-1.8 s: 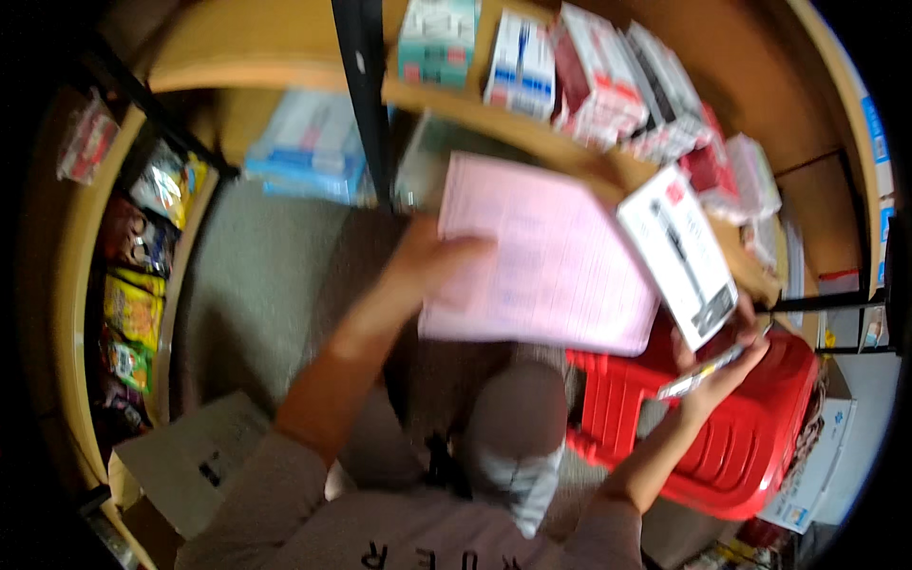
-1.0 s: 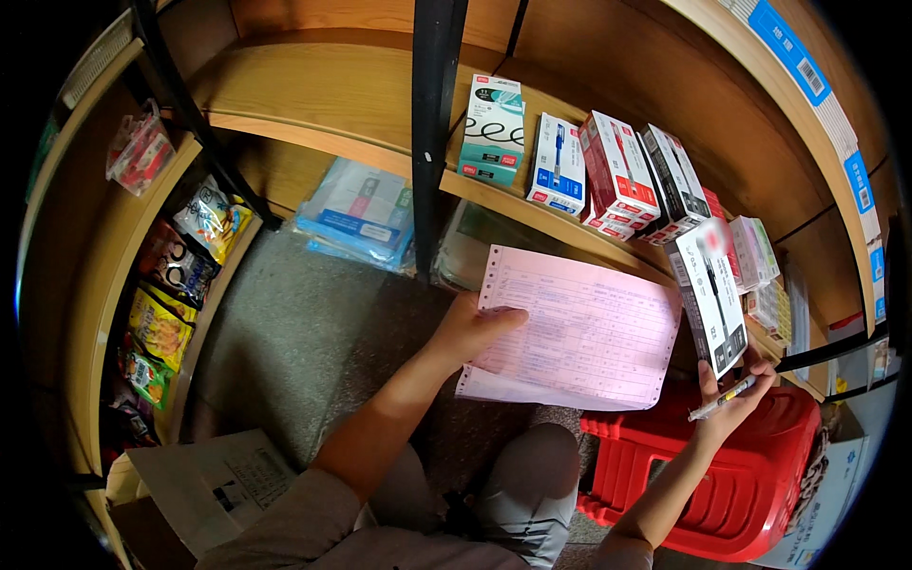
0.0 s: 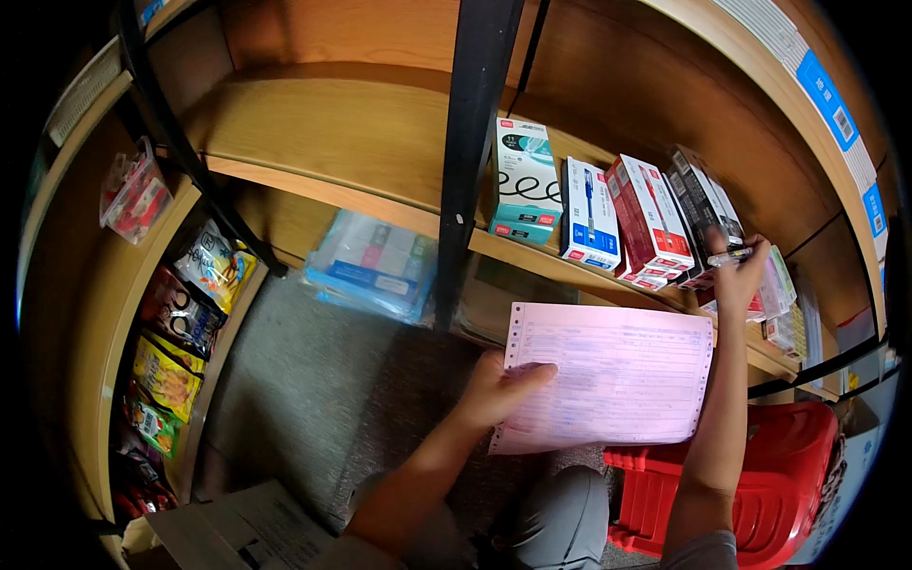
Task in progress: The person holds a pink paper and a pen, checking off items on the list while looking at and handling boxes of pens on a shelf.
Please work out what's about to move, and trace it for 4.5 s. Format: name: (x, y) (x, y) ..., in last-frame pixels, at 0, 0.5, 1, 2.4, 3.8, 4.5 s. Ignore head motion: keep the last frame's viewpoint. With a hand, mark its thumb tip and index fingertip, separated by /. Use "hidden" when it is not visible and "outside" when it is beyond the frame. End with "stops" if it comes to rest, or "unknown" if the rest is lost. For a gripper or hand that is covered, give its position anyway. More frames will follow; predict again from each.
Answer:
pink paper list: (606, 378) (605, 377) (604, 375) (616, 382) (622, 401) hidden
clear writing pen: (732, 256) (734, 259) (730, 257) (737, 253) (766, 318) (768, 321)
black and white gel pen box: (707, 204) (708, 203) (703, 200) (709, 206) (744, 250) (746, 254)
left hand: (549, 373)/(555, 357) (552, 371)/(558, 356) (552, 372)/(556, 359) (560, 374)/(564, 358) (577, 382)/(577, 368) unknown
right hand: (716, 231)/(746, 243) (715, 233)/(744, 246) (714, 232)/(743, 244) (716, 235)/(747, 247) (750, 307)/(792, 291) (756, 307)/(796, 294)

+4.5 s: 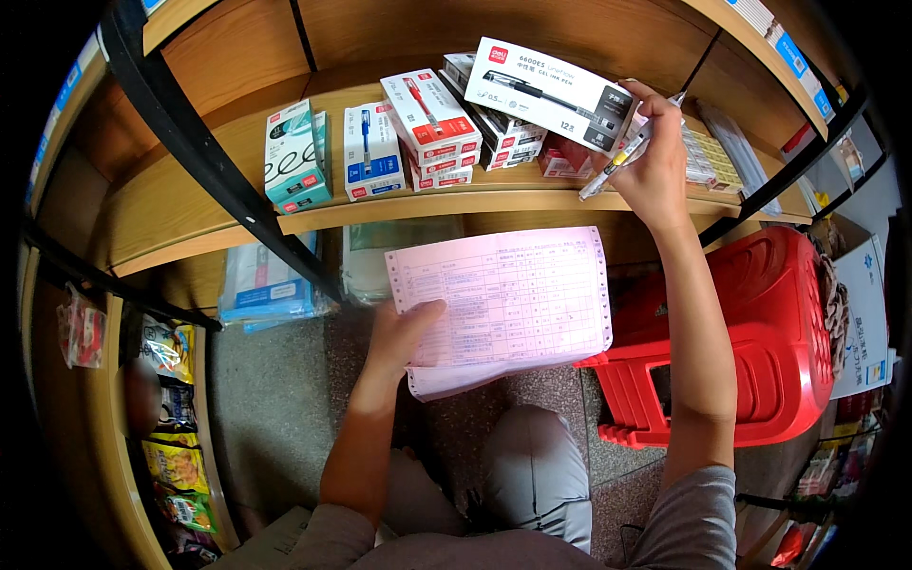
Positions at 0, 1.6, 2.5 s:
clear writing pen: (624, 154) (625, 155) (518, 100)
black and white gel pen box: (550, 95) (550, 95) (494, 74)
right hand: (604, 146)/(642, 107) (605, 146)/(641, 110) (502, 108)/(561, 85)

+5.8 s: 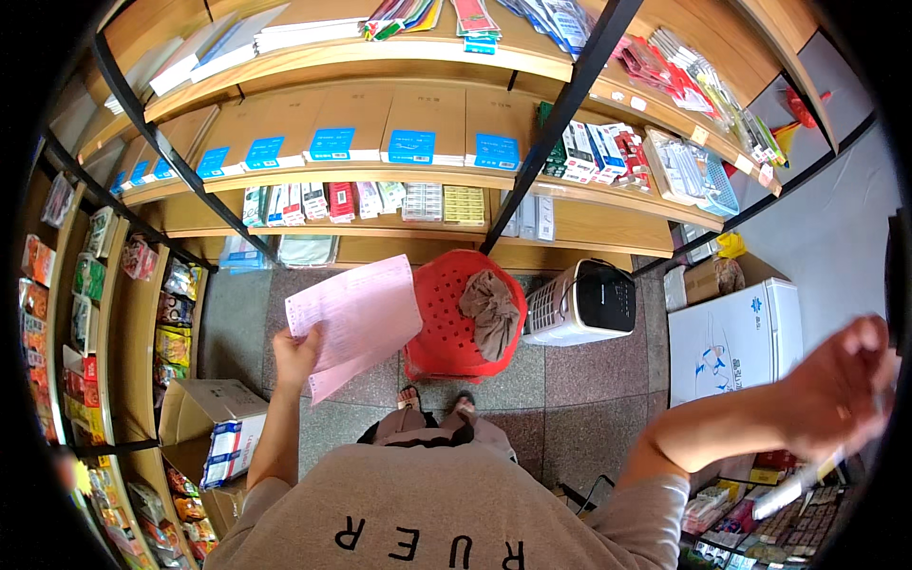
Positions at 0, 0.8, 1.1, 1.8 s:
pink paper list: (356, 321) (477, 299) (484, 321) (482, 311)
clear writing pen: (809, 476) (584, 205) (581, 178) (580, 168)
left hand: (320, 326)/(321, 324) (447, 332)/(440, 327) (460, 363)/(451, 358) (460, 355)/(452, 351)
right hand: (859, 385)/(880, 326) (579, 195)/(593, 184) (570, 170)/(594, 164) (569, 164)/(596, 158)

